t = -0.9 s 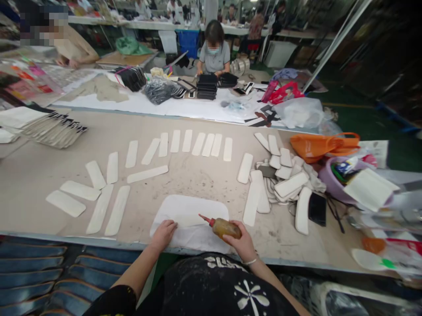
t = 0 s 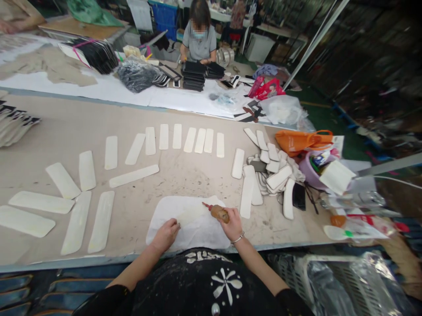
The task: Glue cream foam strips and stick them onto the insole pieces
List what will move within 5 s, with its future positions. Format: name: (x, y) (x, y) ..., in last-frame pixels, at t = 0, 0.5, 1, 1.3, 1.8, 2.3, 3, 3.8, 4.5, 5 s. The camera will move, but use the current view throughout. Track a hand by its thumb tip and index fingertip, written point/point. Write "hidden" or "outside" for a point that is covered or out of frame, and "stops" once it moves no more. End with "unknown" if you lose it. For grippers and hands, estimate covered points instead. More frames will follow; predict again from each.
glue squeeze bottle with red nozzle: (219, 213) (218, 216) (200, 229) (215, 223) (211, 223) (227, 216) (235, 214) (229, 222) (226, 223) (234, 228)
long cream foam strip: (196, 212) (195, 211) (196, 215) (197, 212) (197, 212) (197, 211) (197, 210) (195, 208) (129, 219) (125, 216)
left hand: (179, 228)/(180, 229) (178, 228)/(181, 228) (179, 228)/(181, 229) (178, 228)/(181, 229) (179, 227)/(180, 230) (180, 226)/(180, 230) (180, 225)/(180, 229) (175, 227)/(177, 229) (123, 253)/(123, 254) unknown
right hand: (220, 218)/(221, 210) (219, 220)/(222, 212) (202, 233)/(201, 223) (218, 228)/(217, 218) (215, 228)/(214, 218) (227, 221)/(229, 212) (235, 218)/(239, 210) (228, 227)/(232, 217) (225, 229)/(231, 217) (234, 234)/(241, 223)

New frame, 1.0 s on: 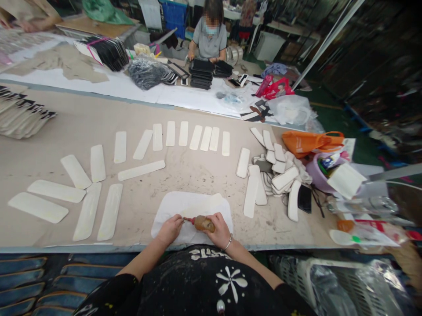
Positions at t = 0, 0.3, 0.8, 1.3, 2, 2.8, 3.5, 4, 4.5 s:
glue squeeze bottle with red nozzle: (204, 224) (218, 219) (215, 219) (231, 213) (239, 211) (233, 219) (230, 220) (238, 225) (271, 234)
long cream foam strip: (200, 211) (201, 208) (200, 208) (200, 207) (200, 206) (199, 204) (136, 211) (132, 208) (127, 205)
left hand: (183, 222)/(185, 223) (182, 222)/(185, 223) (184, 222)/(184, 225) (184, 221)/(184, 225) (184, 220)/(184, 224) (180, 221)/(181, 224) (129, 243)/(130, 244) unknown
right hand: (206, 229)/(205, 219) (221, 224)/(221, 215) (218, 224)/(218, 215) (231, 218)/(232, 210) (239, 216)/(243, 208) (232, 224)/(236, 215) (229, 225)/(235, 214) (238, 231)/(245, 221) (276, 240)/(276, 229)

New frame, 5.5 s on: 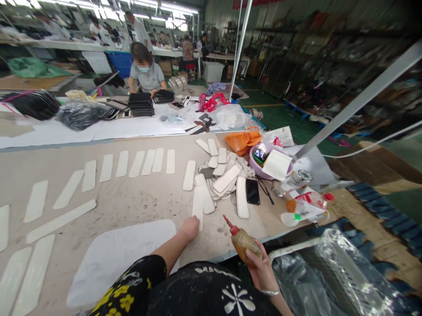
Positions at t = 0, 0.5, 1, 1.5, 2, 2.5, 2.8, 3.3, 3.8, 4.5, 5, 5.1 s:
glue squeeze bottle with red nozzle: (245, 245) (221, 240) (163, 245) (131, 262) (162, 230) (134, 255) (133, 261) (164, 232) (140, 254) (144, 256) (168, 225) (167, 223)
long cream foam strip: (198, 206) (173, 220) (139, 245) (139, 249) (141, 244) stops
left hand: (195, 227)/(197, 227) (156, 243)/(158, 245) (101, 284)/(113, 271) (105, 292)/(117, 278) (106, 290)/(119, 277) (107, 287)/(117, 279) (108, 285)/(116, 281) (112, 281)/(116, 284) (114, 277)/(116, 282) stops
right hand: (248, 251)/(252, 241) (224, 245)/(228, 233) (161, 253)/(169, 236) (133, 269)/(133, 255) (162, 235)/(166, 225) (137, 261)/(136, 248) (136, 269)/(133, 256) (164, 238)/(167, 228) (146, 258)/(142, 246) (148, 261)/(145, 249) (171, 230)/(170, 220) (169, 228)/(169, 219)

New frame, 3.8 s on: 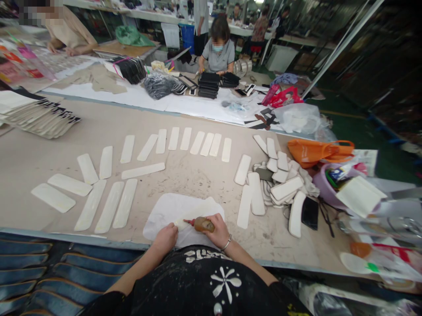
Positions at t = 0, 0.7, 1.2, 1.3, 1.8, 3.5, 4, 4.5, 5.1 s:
glue squeeze bottle with red nozzle: (203, 225) (207, 228) (228, 210) (227, 209) (228, 217) hidden (231, 224) (268, 243) (301, 266)
long cream foam strip: (195, 213) (195, 214) (194, 213) (194, 213) (194, 213) (140, 199) stops
left hand: (176, 231)/(176, 235) (177, 231)/(176, 234) (177, 232)/(176, 234) (177, 231)/(176, 234) (177, 231)/(176, 234) (140, 224)/(139, 221) (136, 221)/(137, 217) (222, 222)/(221, 221) (255, 227)/(253, 220)
right hand: (207, 230)/(206, 219) (209, 233)/(209, 223) (230, 216)/(231, 207) (229, 214)/(230, 205) (229, 222)/(231, 214) unknown

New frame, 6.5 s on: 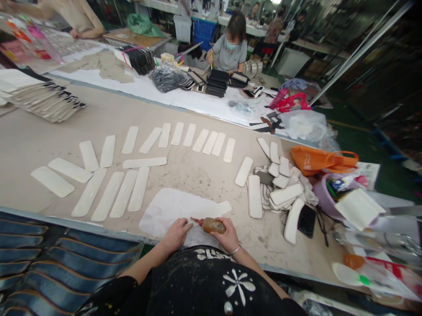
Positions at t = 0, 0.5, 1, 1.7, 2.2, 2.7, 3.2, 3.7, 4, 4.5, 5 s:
glue squeeze bottle with red nozzle: (213, 226) (235, 220) (228, 226) (242, 224) (214, 230) (223, 234) (246, 228) (223, 231) (239, 226) (244, 225) (243, 232)
right hand: (213, 232)/(217, 221) (234, 226)/(240, 218) (228, 233)/(233, 223) (241, 229)/(247, 221) (216, 238)/(217, 226) (225, 240)/(227, 230) (245, 233)/(251, 225) (225, 238)/(227, 227) (238, 231)/(243, 223) (243, 230)/(250, 223) (242, 237)/(249, 229)

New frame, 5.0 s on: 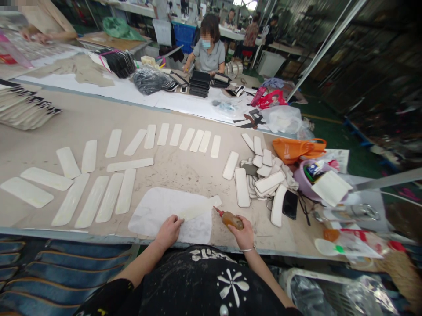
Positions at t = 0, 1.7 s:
long cream foam strip: (200, 208) (186, 191)
left hand: (178, 226)/(184, 222) (167, 203)/(166, 201)
right hand: (231, 225)/(237, 217) (234, 217)/(242, 212)

